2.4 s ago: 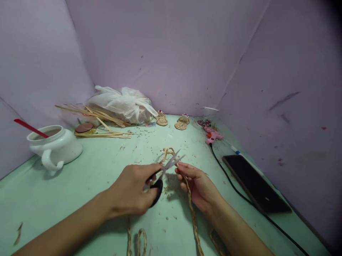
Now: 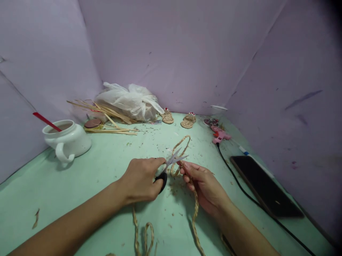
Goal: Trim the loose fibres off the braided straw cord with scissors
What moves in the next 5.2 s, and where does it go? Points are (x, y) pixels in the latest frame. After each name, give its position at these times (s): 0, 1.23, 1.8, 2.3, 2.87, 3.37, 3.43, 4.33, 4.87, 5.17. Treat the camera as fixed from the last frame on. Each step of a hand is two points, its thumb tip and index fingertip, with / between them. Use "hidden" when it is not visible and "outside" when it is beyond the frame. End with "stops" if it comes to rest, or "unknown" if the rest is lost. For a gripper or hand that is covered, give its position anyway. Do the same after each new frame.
black-handled scissors: (167, 164) (166, 166) (159, 147) (140, 138) (132, 148) stops
braided straw cord: (195, 193) (194, 192) (179, 188) (191, 195) (182, 187) (166, 190) (165, 186) (169, 183) stops
left hand: (162, 178)/(166, 165) (156, 177)/(167, 175) (166, 161)/(162, 147) (141, 149)/(140, 139) (163, 172)/(176, 168) (160, 153)/(159, 159) (159, 153)/(158, 158) (172, 169)/(164, 176) (170, 161)/(162, 171) (171, 163)/(162, 173)
right hand: (183, 164)/(179, 166) (182, 165)/(180, 163) (165, 185)/(165, 182) (172, 178)/(169, 176) (169, 182)/(165, 181) (163, 191)/(158, 197) (164, 187)/(157, 190) (168, 186)/(167, 193) (165, 183)/(163, 181) (164, 186)/(165, 185)

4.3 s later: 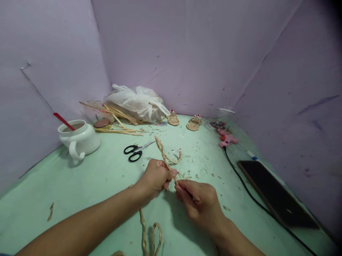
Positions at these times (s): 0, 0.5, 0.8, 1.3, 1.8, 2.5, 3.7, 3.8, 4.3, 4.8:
black-handled scissors: (139, 149) (139, 149) (139, 149) (139, 149) (139, 149) (139, 149) (139, 149) (139, 149) (139, 149) (151, 143)
braided straw cord: (176, 184) (178, 182) (178, 184) (172, 189) (178, 200) (186, 197) (180, 186) (176, 190) (173, 179) (188, 182)
left hand: (179, 170)/(171, 178) (177, 163)/(169, 173) (178, 165)/(169, 175) (175, 163)/(170, 170) (185, 195)/(175, 195) (184, 207)/(173, 208) (181, 167)/(175, 175) (179, 163)/(173, 173) (177, 163)/(170, 170) (154, 150)/(149, 157)
right hand: (175, 188)/(174, 195) (173, 184)/(171, 182) (172, 187)/(172, 186) (168, 200)/(171, 199) (186, 172)/(182, 171) (195, 151)/(191, 150) (177, 174)/(179, 180) (173, 179)/(173, 184) (172, 181)/(164, 183) (180, 171)/(179, 171)

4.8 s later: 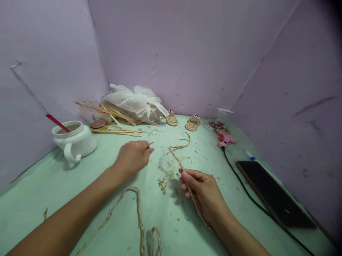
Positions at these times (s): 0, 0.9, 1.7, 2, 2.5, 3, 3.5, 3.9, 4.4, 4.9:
black-handled scissors: (149, 144) (150, 144) (172, 172) (172, 173) (168, 159) (162, 155) (173, 175) (173, 173) (168, 159) (181, 177)
braided straw cord: (187, 184) (194, 187) (199, 191) (201, 192) (200, 190) (176, 188) (194, 190) (195, 190) (187, 191) (177, 205)
left hand: (152, 152)/(147, 158) (151, 147)/(152, 146) (161, 182)/(174, 167) (158, 183)/(174, 170) (162, 172)/(171, 164) (173, 168)/(166, 155) (165, 185)/(175, 170) (163, 184)/(173, 167) (169, 174)/(173, 165) (183, 192)/(184, 179)
right hand: (179, 173)/(178, 173) (187, 169)/(185, 168) (187, 175)/(184, 169) (188, 176)/(185, 173) (188, 173)/(186, 171) (172, 191)/(173, 189) (187, 175)/(188, 172) (187, 176)/(186, 175) (180, 180)/(183, 178) (185, 176)/(180, 169)

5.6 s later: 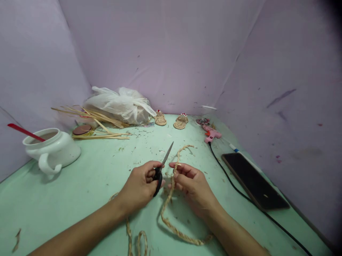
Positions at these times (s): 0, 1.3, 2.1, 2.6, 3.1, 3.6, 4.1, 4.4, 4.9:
black-handled scissors: (161, 167) (160, 173) (159, 177) (157, 169) (159, 170) (160, 174) (157, 168) stops
braided straw cord: (170, 195) (185, 200) (181, 202) (186, 197) (183, 199) (183, 200) (177, 198) (176, 202) (182, 208)
left hand: (165, 181)/(165, 169) (149, 183)/(161, 164) (143, 187)/(162, 180) (145, 182)/(158, 161) (150, 185)/(159, 162) (148, 184)/(163, 177) (147, 179)/(157, 163) (148, 180)/(158, 162) (147, 178)/(157, 160)

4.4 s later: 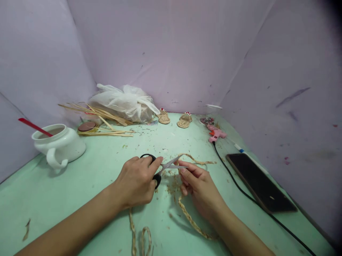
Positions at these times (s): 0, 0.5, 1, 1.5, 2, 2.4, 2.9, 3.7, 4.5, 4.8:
black-handled scissors: (162, 168) (162, 167) (159, 166) (158, 167) (159, 166) (157, 165) (153, 155) (164, 165) (168, 172) (170, 174)
braided straw cord: (181, 200) (187, 206) (191, 204) (191, 203) (190, 204) (191, 199) (190, 202) (173, 193) (175, 190) (176, 190)
left hand: (152, 177)/(162, 159) (151, 175)/(161, 158) (145, 174)/(159, 160) (141, 175)/(158, 161) (145, 174)/(157, 161) (141, 172)/(156, 158) (149, 166)/(156, 158) (170, 181)/(164, 165) (174, 189)/(167, 172) (175, 189)/(169, 173)
right hand: (179, 167)/(175, 162) (175, 170)/(172, 168) (178, 170)/(174, 161) (179, 169)/(175, 161) (178, 171)/(175, 165) (179, 170)/(178, 168) (179, 170)/(178, 169) (174, 178)/(174, 158) (175, 172)/(176, 157) (176, 172)/(176, 157)

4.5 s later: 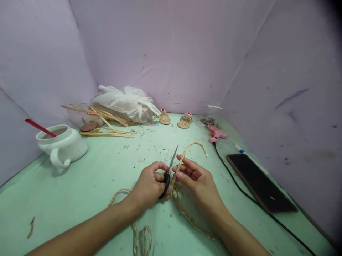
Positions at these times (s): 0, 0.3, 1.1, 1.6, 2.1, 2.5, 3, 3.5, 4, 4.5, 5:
black-handled scissors: (169, 171) (170, 174) (161, 158) (154, 152) (153, 151) (163, 175) (165, 176) (165, 172) (163, 169) stops
braided straw cord: (175, 190) (176, 189) (172, 188) (166, 191) (178, 189) (193, 186) stops
left hand: (174, 189)/(167, 172) (176, 189)/(170, 173) (172, 174)/(165, 159) (163, 165)/(160, 152) (162, 159)/(157, 154) (160, 190)/(162, 184) (157, 186)/(166, 185) (155, 182)/(167, 171) (152, 178)/(162, 164) (152, 181)/(167, 168) (151, 179)/(162, 163)
right hand: (176, 172)/(176, 157) (176, 172)/(177, 157) (170, 186)/(167, 193) (170, 181)/(160, 183) (171, 179)/(170, 178) (188, 162)/(188, 159) (186, 164)/(190, 162) (184, 166)/(189, 165) (185, 165)/(186, 162) (184, 166)/(185, 162) (184, 168)/(184, 163)

